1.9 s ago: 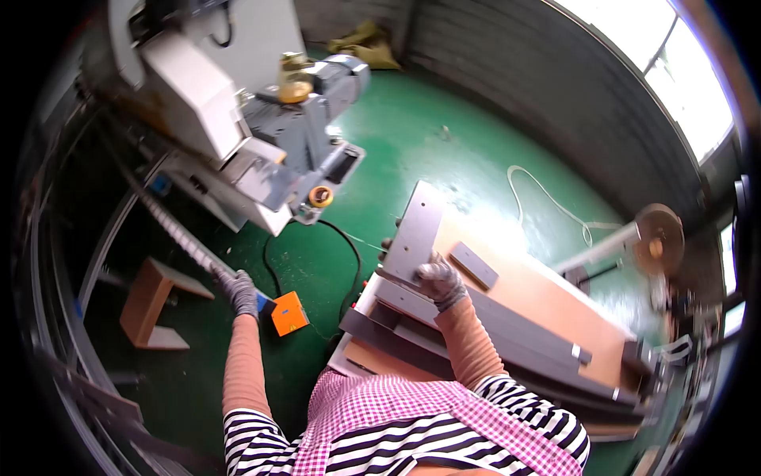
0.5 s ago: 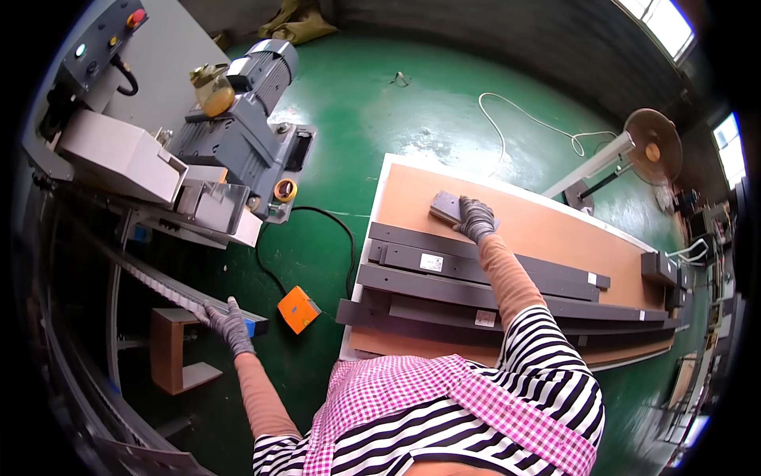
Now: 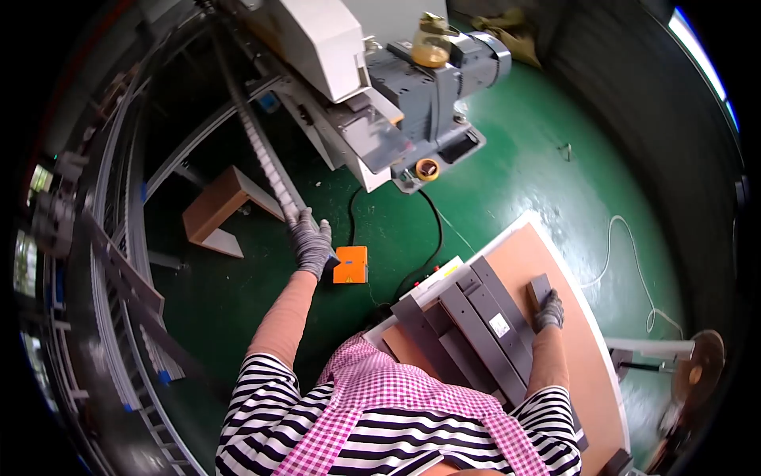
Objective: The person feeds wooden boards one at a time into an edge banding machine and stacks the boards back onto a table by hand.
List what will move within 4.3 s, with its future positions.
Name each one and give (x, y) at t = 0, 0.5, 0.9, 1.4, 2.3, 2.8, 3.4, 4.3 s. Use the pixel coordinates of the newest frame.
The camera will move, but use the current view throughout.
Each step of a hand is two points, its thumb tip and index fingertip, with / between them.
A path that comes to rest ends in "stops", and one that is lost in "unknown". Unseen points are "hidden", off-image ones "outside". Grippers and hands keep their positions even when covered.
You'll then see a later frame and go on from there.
narrow gray labeled board: hidden (374, 122) (371, 122) (478, 240) (531, 317) (526, 318) (531, 306) (527, 313)
right hand: (538, 317)/(554, 289) (499, 241)/(518, 214) (387, 156)/(406, 119) (508, 305)/(521, 267) (526, 355)/(539, 329) (524, 350)/(535, 326) (534, 335)/(547, 313) (513, 285)/(525, 272)

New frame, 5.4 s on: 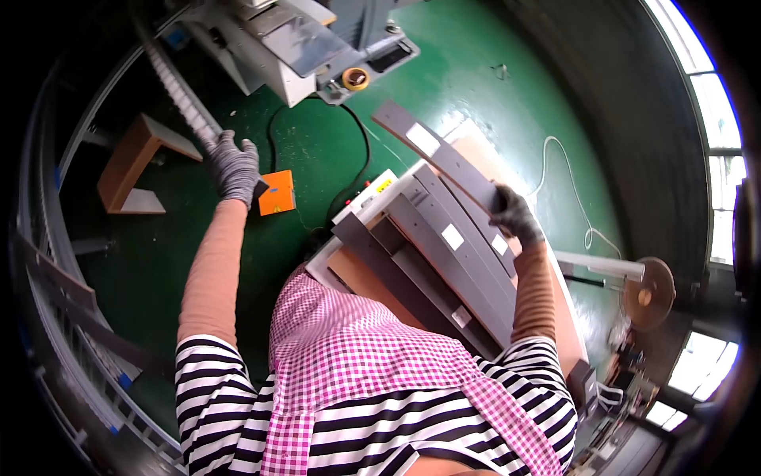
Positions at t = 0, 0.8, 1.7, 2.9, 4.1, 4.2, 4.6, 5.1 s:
short gray wooden block: (510, 213) (510, 213) (510, 213) (527, 245) hidden hidden hidden hidden
narrow gray labeled board: (442, 157) (481, 219) stops
narrow gray labeled board: hidden hidden hidden (303, 15) (304, 20) (305, 21) (419, 110) (511, 232)
right hand: (491, 222)/(494, 187) (505, 268)/(510, 244) (492, 242)/(495, 218) (504, 229)/(506, 224) (312, 53)/(332, 18) (322, 56)/(334, 28) (466, 182)/(465, 157) (518, 299)/(530, 271)

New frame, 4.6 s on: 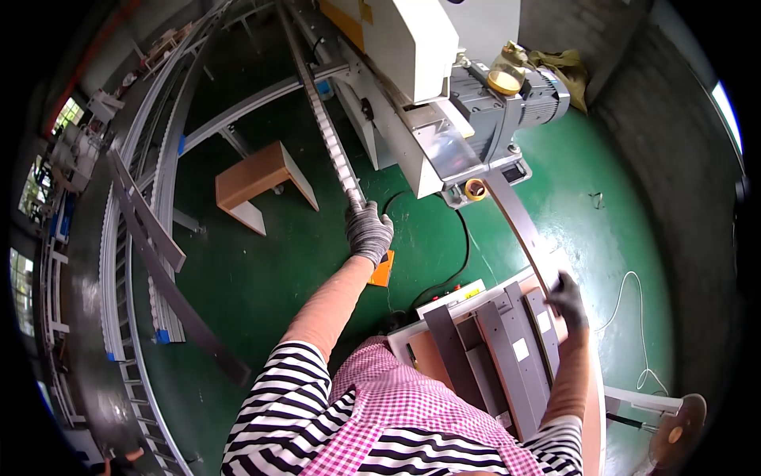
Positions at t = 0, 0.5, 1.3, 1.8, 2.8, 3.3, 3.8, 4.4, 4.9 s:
narrow gray labeled board: (523, 232) (571, 354) (548, 336) (549, 339) (549, 339) (549, 339) (549, 339) hidden hidden
narrow gray labeled board: hidden hidden hidden hidden (473, 145) (463, 138) (562, 299) (554, 340) (555, 338)
right hand: (545, 302)/(550, 280) (559, 416)/(577, 393) (553, 384)/(571, 358) (555, 349)/(559, 335) (513, 237)/(541, 204) (490, 186)/(497, 157) (569, 363)/(586, 335) (540, 359)/(568, 336) (541, 349)/(567, 328)

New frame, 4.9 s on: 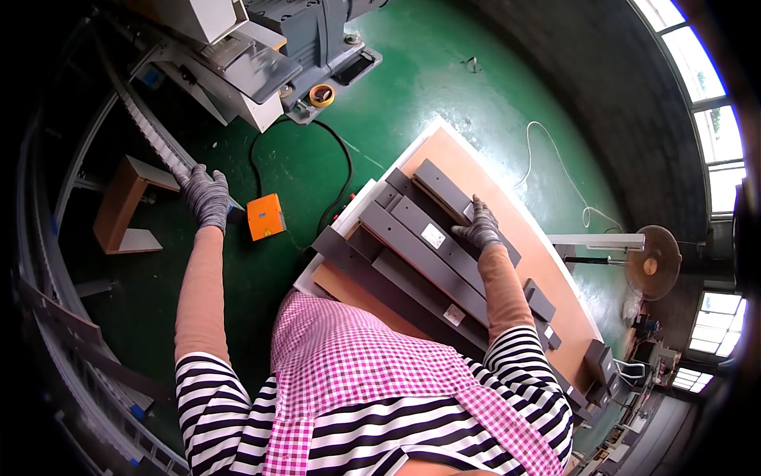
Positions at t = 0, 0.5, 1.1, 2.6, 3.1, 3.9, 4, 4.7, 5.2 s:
narrow gray labeled board: hidden hidden hidden (235, 41) (249, 52) (474, 169) (480, 188) (473, 200) (471, 202)
right hand: (457, 228)/(476, 196) (452, 220)/(468, 203) (481, 248)/(491, 209) (399, 153)/(412, 119) (267, 73)/(286, 34) (498, 232)/(509, 198) (502, 246)/(513, 214) (484, 240)/(494, 213) (485, 241)/(492, 213)

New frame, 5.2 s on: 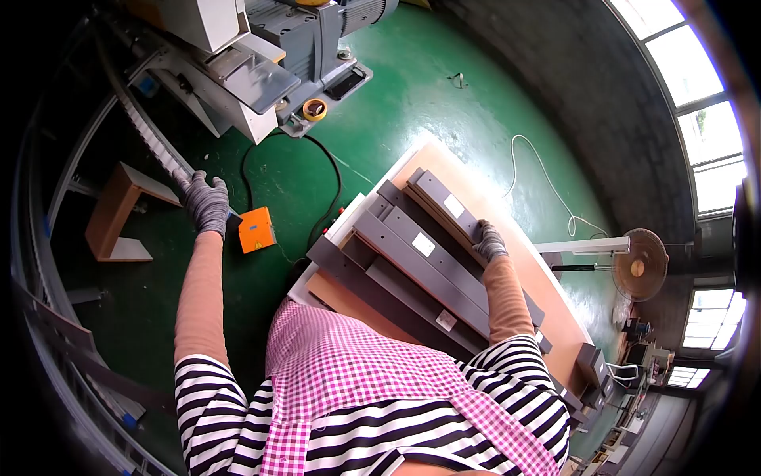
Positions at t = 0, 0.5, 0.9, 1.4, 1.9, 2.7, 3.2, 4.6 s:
narrow gray labeled board: hidden hidden (250, 58) (256, 63) (305, 98) (467, 219) (465, 215) (456, 209)
right hand: (473, 249)/(480, 222) (474, 247)/(479, 222) (445, 213)/(458, 177) (281, 95)/(306, 54) (362, 149)/(363, 120) (498, 271)/(502, 243) (467, 244)/(480, 216) (448, 210)/(467, 180)

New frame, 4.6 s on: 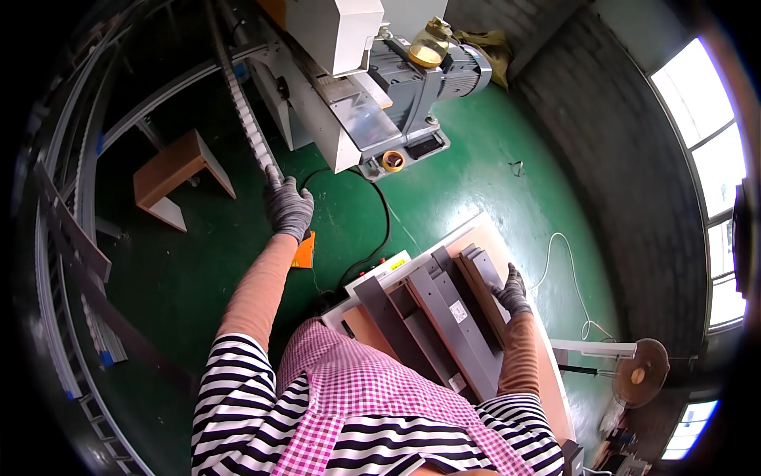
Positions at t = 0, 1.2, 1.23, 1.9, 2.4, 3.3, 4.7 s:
long gray board with two labels: hidden (371, 109) (370, 109) (402, 142) (479, 271) (480, 319) (491, 361)
left hand: (302, 190)/(290, 180) (301, 192)/(289, 181) (301, 192)/(289, 181) (303, 190)/(290, 181) (316, 192)/(310, 165) (401, 161)/(407, 166) (438, 263)/(443, 255)
right hand: (488, 286)/(511, 264) (394, 147)/(425, 119) (391, 145)/(422, 117) (429, 204)/(447, 174) (506, 363)/(522, 334) (506, 365)/(514, 347) (504, 401)/(512, 390)

